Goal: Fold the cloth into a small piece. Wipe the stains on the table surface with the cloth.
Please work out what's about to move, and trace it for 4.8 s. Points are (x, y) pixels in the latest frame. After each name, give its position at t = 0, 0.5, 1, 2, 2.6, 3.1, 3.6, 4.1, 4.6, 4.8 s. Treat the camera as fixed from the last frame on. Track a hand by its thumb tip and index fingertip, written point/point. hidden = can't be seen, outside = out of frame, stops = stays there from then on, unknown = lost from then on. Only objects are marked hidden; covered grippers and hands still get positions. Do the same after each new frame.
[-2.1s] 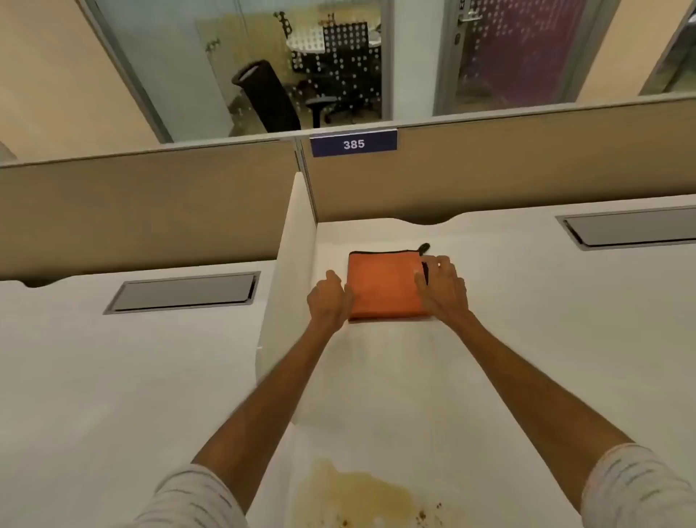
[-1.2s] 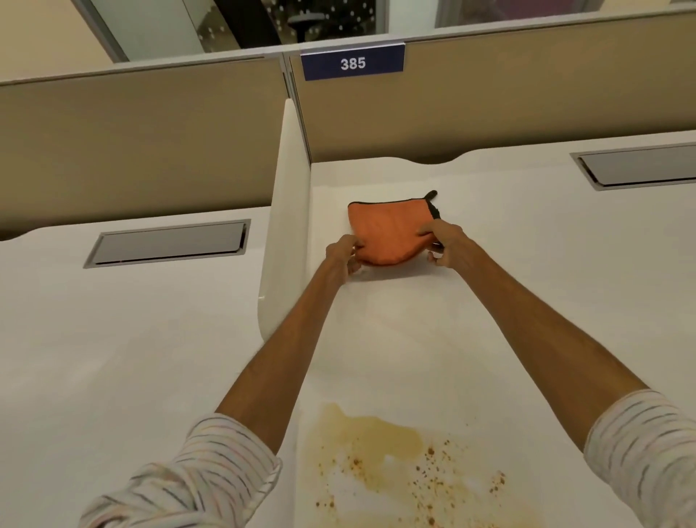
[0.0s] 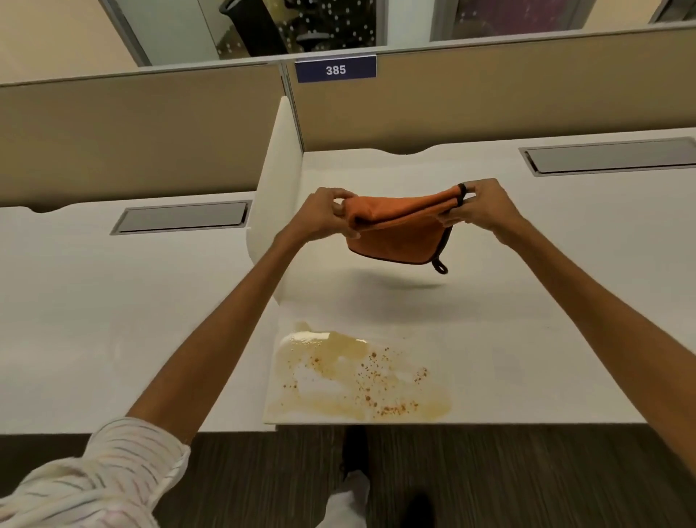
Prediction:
orange cloth with black trim: (400, 228) (404, 242) (399, 251) (398, 227) (389, 279) (389, 279) (426, 323) (422, 343) stops
left hand: (356, 239)/(354, 204) (366, 213)/(365, 206) (369, 232)/(361, 234) (352, 229)/(349, 223) (352, 274)/(344, 278) (367, 272)/(358, 270) (410, 299)/(410, 299) (381, 304)/(371, 290) (372, 314)/(361, 294) (366, 309)/(359, 294)
right hand: (437, 219)/(443, 206) (437, 211)/(437, 213) (428, 222)/(432, 220) (433, 235)/(437, 221) (415, 272)/(429, 251) (388, 300)/(385, 264) (422, 336)/(430, 293) (404, 347)/(413, 312) (410, 333)/(417, 304) (407, 335)/(416, 305)

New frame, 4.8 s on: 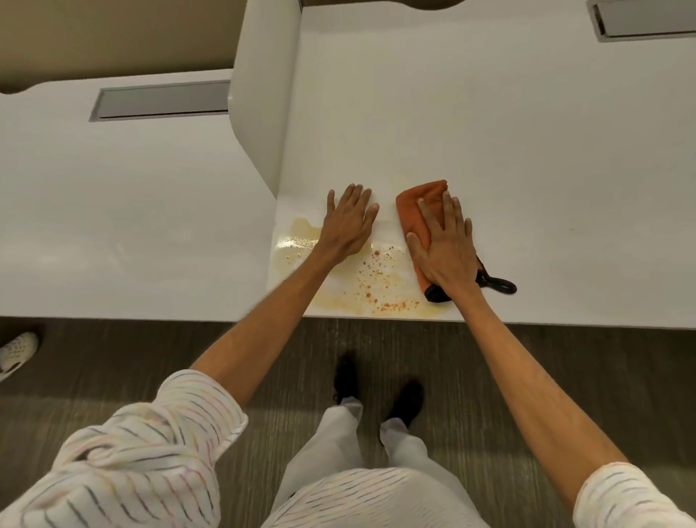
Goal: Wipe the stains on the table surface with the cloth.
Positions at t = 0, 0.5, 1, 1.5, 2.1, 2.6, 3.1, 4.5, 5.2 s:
orange cloth with black trim: (431, 240) (427, 243) (425, 244) (431, 252) (433, 268) (426, 271) (412, 267) (378, 262) (360, 264)
left hand: (372, 203)/(365, 187) (429, 210)/(415, 189) (439, 221)/(426, 191) (450, 236)/(434, 207) (448, 255)/(434, 225) (451, 262)/(425, 229) (429, 253)/(412, 219) (391, 252)/(375, 218) (372, 252)/(360, 218)
right hand: (415, 232)/(428, 201) (489, 208)/(492, 191) (484, 225)/(494, 201) (480, 225)/(494, 200) (479, 230)/(488, 204) (477, 243)/(487, 213) (456, 237)/(467, 211) (419, 241)/(428, 214) (410, 238)/(428, 213)

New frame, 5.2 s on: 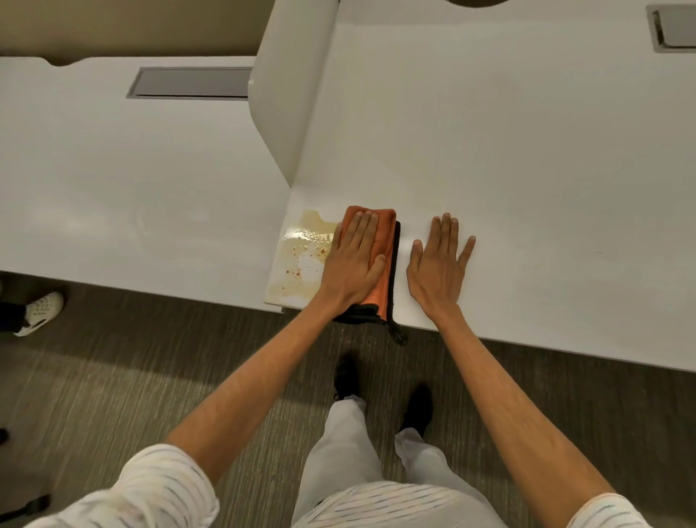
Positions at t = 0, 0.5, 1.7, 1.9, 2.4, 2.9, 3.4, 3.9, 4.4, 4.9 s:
orange cloth with black trim: (367, 265) (352, 254) (318, 245) (316, 259) (305, 243) (295, 248) (285, 262) (313, 240) (430, 251) (453, 291)
left hand: (379, 253)/(372, 217) (369, 243)/(355, 209) (338, 236)/(318, 205) (337, 252)/(318, 218) (320, 230)/(304, 200) (314, 233)/(292, 204) (298, 252)/(272, 227) (331, 225)/(311, 199) (455, 246)/(441, 215) (492, 299)/(464, 256)
right hand: (422, 243)/(443, 220) (405, 238)/(420, 212) (377, 226)/(387, 210) (368, 237)/(380, 218) (358, 239)/(372, 217) (357, 235)/(371, 211) (355, 236)/(372, 207) (402, 223)/(413, 199) (512, 232)/(523, 212) (517, 266)/(521, 246)

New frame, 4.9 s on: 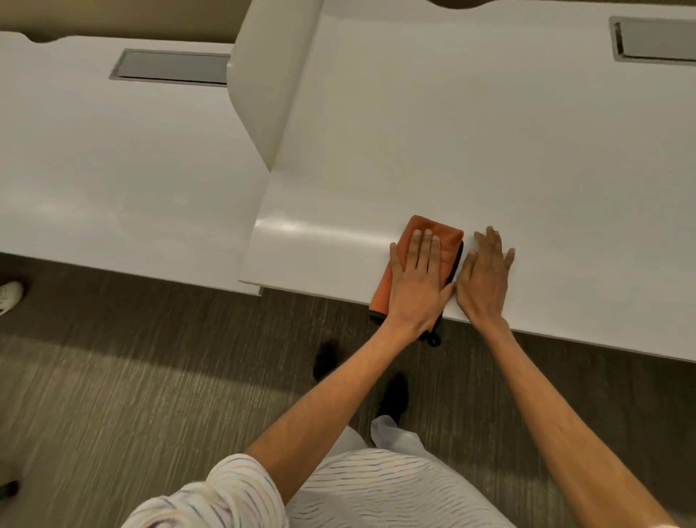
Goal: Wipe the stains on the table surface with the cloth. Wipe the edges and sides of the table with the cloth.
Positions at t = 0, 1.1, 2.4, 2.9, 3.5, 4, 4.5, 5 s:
orange cloth with black trim: (419, 274) (278, 211) (220, 232) (242, 232) (268, 232) (257, 261) (254, 248) (240, 275)
left hand: (453, 281)/(430, 241) (288, 208)/(271, 172) (214, 228)/(225, 222) unknown
right hand: (478, 252)/(483, 234) (319, 226)/(325, 204) (286, 193)/(290, 171) unknown

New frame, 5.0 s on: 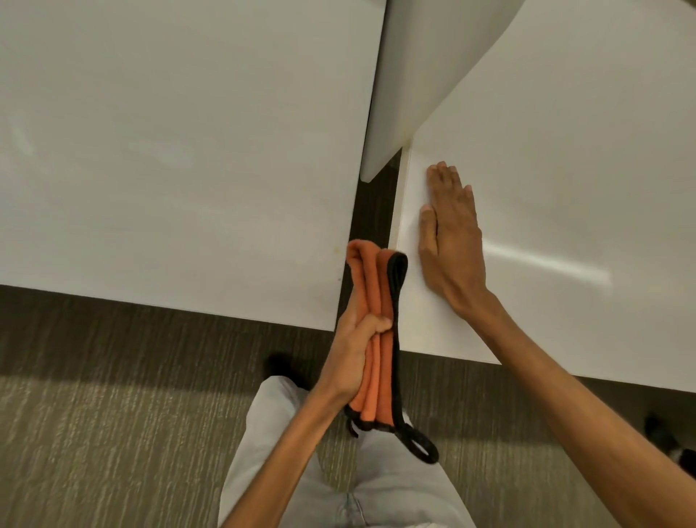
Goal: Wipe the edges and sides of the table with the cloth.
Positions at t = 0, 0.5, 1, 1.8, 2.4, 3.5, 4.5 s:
orange cloth with black trim: (376, 333) (388, 311) (380, 305) (338, 364) (462, 393) (536, 379) (482, 363)
left hand: (389, 321)/(381, 263) (398, 289)/(371, 235) (389, 289)/(359, 232) (327, 381)/(309, 360) (461, 411)/(422, 395) (526, 360)/(494, 403) (477, 351)/(431, 383)
right hand: (430, 207)/(440, 167) (432, 205)/(440, 167) (440, 208)/(441, 168) (449, 215)/(429, 173) (476, 291)/(429, 283) (473, 297)/(430, 287) (461, 305)/(421, 285)

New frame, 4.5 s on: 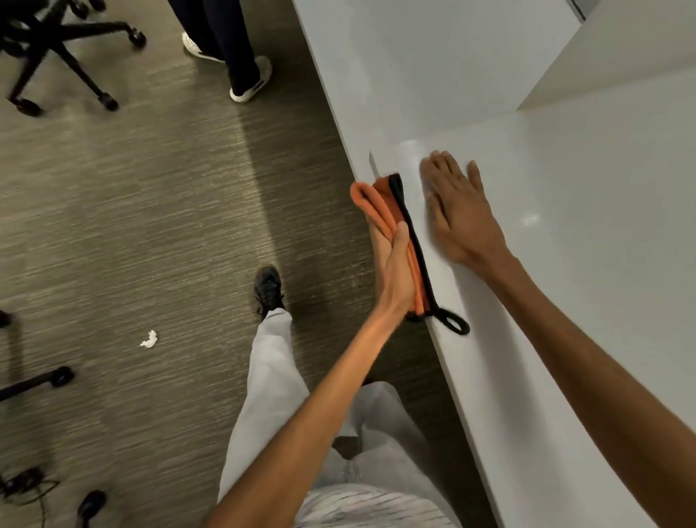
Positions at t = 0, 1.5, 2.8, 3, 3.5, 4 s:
orange cloth with black trim: (399, 245) (397, 142) (519, 183) (541, 248) (536, 290) (515, 287)
left hand: (406, 226)/(362, 196) (421, 138)/(467, 111) (481, 242)/(532, 171) (494, 298)/(562, 238) (501, 234)/(522, 231) (521, 179)/(546, 143)
right hand: (434, 192)/(430, 159) (519, 190)/(531, 148) (552, 178)/(591, 172) (576, 252)/(623, 251) (541, 242)/(594, 286) (504, 246)/(555, 247)

